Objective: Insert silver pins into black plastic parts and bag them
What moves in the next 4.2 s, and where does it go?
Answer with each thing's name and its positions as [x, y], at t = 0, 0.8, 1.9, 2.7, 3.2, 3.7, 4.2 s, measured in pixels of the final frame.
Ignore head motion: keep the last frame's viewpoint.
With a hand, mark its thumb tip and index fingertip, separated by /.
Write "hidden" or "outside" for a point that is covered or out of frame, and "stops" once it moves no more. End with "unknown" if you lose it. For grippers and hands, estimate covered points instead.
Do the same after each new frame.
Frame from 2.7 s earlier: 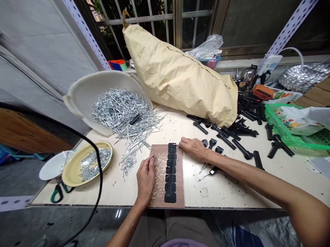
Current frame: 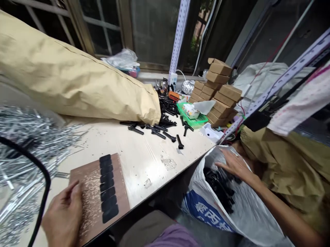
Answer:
bunch of black plastic parts: hidden hidden [130, 133] [106, 133] [109, 145] [125, 145] [132, 143]
left hand: [80, 186]/[80, 182] [73, 193]/[77, 187] [92, 159]/[97, 157] [112, 134]/[110, 132] [117, 140]/[115, 143] [131, 142]/[132, 140] [141, 140]/[140, 140]
right hand: [216, 158]/[217, 149] [133, 140]/[134, 142] [133, 138]/[134, 137] [126, 132]/[125, 133] [136, 126]/[135, 126] [148, 140]/[140, 136] [141, 149]/[137, 149]

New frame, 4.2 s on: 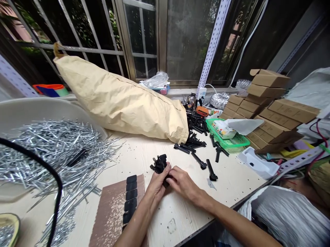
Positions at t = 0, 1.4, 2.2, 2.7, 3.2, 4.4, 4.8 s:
bunch of black plastic parts: [161, 167] [73, 209] [77, 210] [54, 228] [48, 218] [63, 211] [62, 205]
left hand: [171, 165]/[169, 164] [92, 202]/[90, 193] [91, 207]/[92, 198] [74, 219]/[66, 209] [73, 209]/[77, 202] [82, 204]/[84, 195] [78, 202]/[83, 194]
right hand: [170, 177]/[166, 175] [109, 162]/[109, 161] [74, 183]/[75, 173] [98, 169]/[101, 171] [125, 167]/[119, 168] [124, 149]/[127, 152] [122, 149]/[121, 141]

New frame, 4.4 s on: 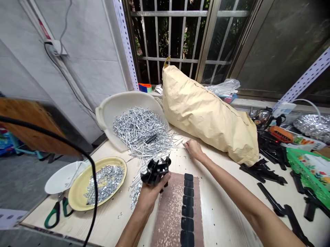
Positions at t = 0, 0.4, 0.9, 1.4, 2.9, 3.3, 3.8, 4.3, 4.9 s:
bunch of black plastic parts: [156, 172] [154, 168] [163, 169] [154, 171] [144, 167] [144, 168] [145, 168] [154, 166] [156, 169]
silver pin: [185, 144] [188, 144] [165, 156] hidden hidden hidden hidden hidden hidden
left hand: [168, 175]/[165, 168] [165, 172]/[164, 167] [173, 174]/[171, 169] [166, 173]/[162, 170] [158, 171]/[156, 167] [157, 170]/[155, 171] [159, 170]/[156, 172] [164, 169]/[161, 170] [165, 168]/[163, 172]
right hand: [186, 143]/[187, 147] [188, 143]/[187, 136] [167, 154]/[165, 148] [181, 144]/[180, 147] [171, 146]/[169, 145] [165, 155]/[163, 156] [167, 145]/[166, 136] [156, 155]/[155, 147] [156, 161]/[151, 161]

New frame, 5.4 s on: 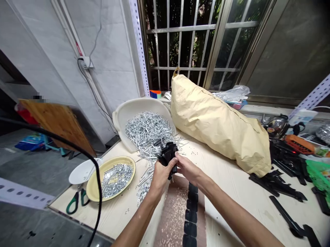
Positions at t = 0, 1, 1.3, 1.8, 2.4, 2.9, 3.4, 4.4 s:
bunch of black plastic parts: [169, 156] [174, 147] [169, 143] [197, 162] stops
left hand: [176, 158]/[174, 155] [184, 149]/[180, 143] [180, 146]/[176, 137] [197, 169]/[198, 160] [195, 168]/[198, 159] [197, 165]/[205, 154] [200, 204]/[212, 192] [156, 190]/[155, 193]
right hand: [176, 152]/[168, 158] [181, 164]/[178, 143] [203, 139]/[198, 134] [223, 157]/[220, 155] [222, 165]/[219, 162] [210, 161]/[207, 161] unknown

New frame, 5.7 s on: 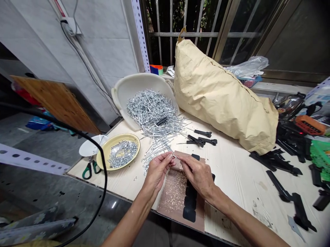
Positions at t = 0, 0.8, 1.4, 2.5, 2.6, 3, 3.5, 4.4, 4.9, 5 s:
black plastic part with silver pin: [202, 172] [206, 168] [203, 168] [203, 171] [204, 171] [217, 175] [221, 173] [222, 162] [220, 172] [221, 172]
left hand: [174, 156]/[173, 153] [175, 158]/[174, 157] [174, 158]/[174, 158] [177, 160]/[176, 161] [178, 160]/[177, 162] [183, 165]/[182, 161] [180, 165]/[178, 156] [181, 166]/[180, 158] stops
right hand: [184, 163]/[177, 158] [185, 162]/[182, 162] [183, 161]/[181, 162] [185, 165]/[183, 165] [185, 165]/[183, 166] [196, 166]/[194, 167] [204, 173]/[202, 175] [203, 163]/[203, 167] [201, 169]/[202, 174] [202, 172]/[201, 176]

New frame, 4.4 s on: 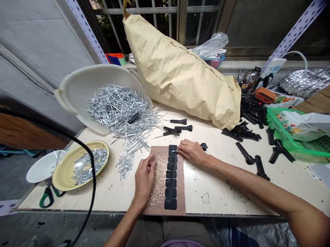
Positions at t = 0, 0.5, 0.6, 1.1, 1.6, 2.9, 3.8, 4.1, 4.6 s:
black plastic part with silver pin: [196, 148] [194, 158] [195, 158] [210, 168] stops
black plastic part with silver pin: hidden hidden hidden hidden [171, 128] [162, 178] [174, 171] [174, 172] [176, 171]
left hand: [156, 163]/[155, 155] [155, 163]/[155, 155] [155, 163]/[155, 155] [154, 164]/[155, 156] [117, 189]/[121, 183] [127, 177]/[131, 176] [139, 171]/[142, 170] [143, 171]/[146, 170] [146, 170]/[147, 170]
right hand: [178, 154]/[179, 157] [176, 161]/[179, 164] [177, 163]/[178, 167] [180, 140]/[182, 141] [167, 127]/[165, 126] [147, 178]/[143, 176] [153, 172]/[153, 172] [154, 171]/[156, 173] [156, 171]/[156, 172]

